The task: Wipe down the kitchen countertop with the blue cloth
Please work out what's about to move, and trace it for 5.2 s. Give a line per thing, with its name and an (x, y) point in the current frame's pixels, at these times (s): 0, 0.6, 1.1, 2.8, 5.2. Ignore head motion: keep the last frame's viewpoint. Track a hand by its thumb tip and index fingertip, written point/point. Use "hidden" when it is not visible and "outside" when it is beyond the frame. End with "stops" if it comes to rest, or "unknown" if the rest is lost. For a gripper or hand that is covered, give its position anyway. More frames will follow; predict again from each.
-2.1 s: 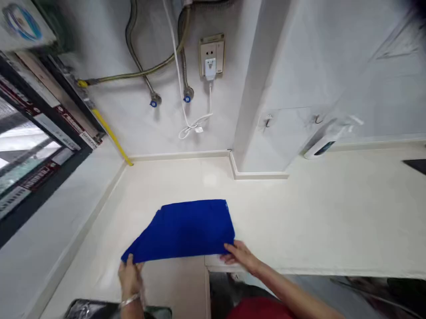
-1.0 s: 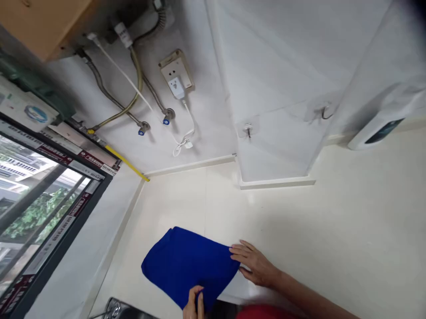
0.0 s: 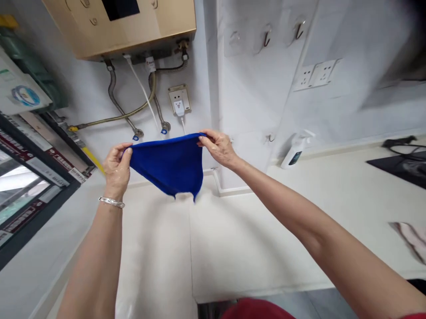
blue cloth: (173, 163) (196, 228) (203, 237) (272, 234) (301, 213)
left hand: (132, 151)/(131, 147) (187, 260)/(190, 259) unknown
right hand: (199, 138)/(196, 137) (235, 256)/(230, 258) (239, 250)/(234, 253) (256, 230)/(257, 216) (283, 208)/(282, 196)

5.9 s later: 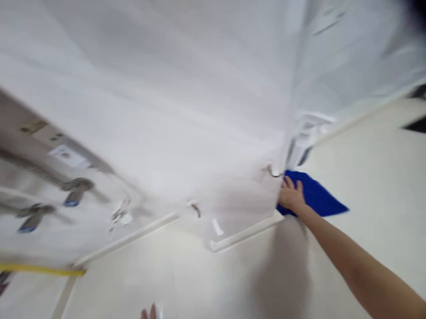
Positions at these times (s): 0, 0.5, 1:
blue cloth: (310, 195) (334, 245) outside
right hand: (274, 190)/(272, 181) (297, 238)/(296, 220) outside/(207, 316)

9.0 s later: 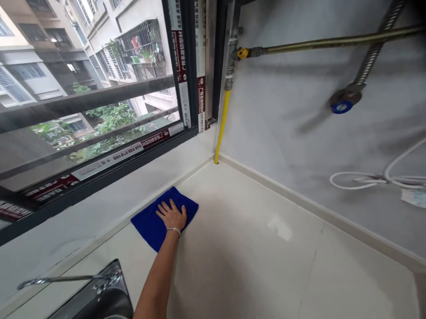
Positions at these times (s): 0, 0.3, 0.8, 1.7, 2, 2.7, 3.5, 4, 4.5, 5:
blue cloth: (164, 217) (174, 202) (196, 186) (276, 218) (320, 301) outside outside hidden hidden outside
left hand: (181, 206)/(168, 200) (193, 189)/(181, 189) (214, 179)/(204, 174) (306, 237)/(305, 220) outside outside unknown

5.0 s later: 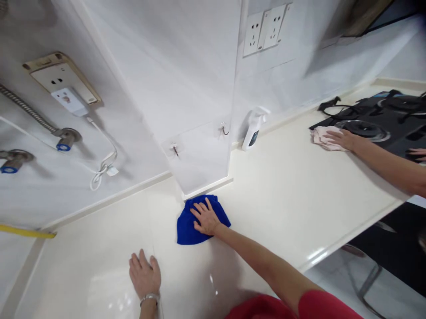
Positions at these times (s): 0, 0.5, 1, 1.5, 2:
blue cloth: (201, 219) (279, 244) (227, 285) (202, 292) outside
right hand: (194, 223)/(192, 209) (272, 245)/(264, 228) (219, 295)/(209, 271) (199, 304)/(186, 291) outside

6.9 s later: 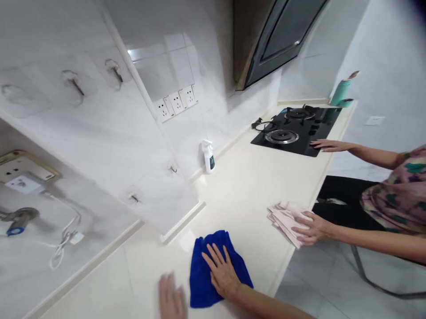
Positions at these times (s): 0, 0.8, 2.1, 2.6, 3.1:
blue cloth: (216, 268) (209, 281) (202, 305) (199, 288) (230, 267)
right hand: (217, 273)/(203, 252) (241, 295)/(234, 293) (217, 276)/(214, 276) (201, 317)/(192, 295) (238, 261)/(228, 260)

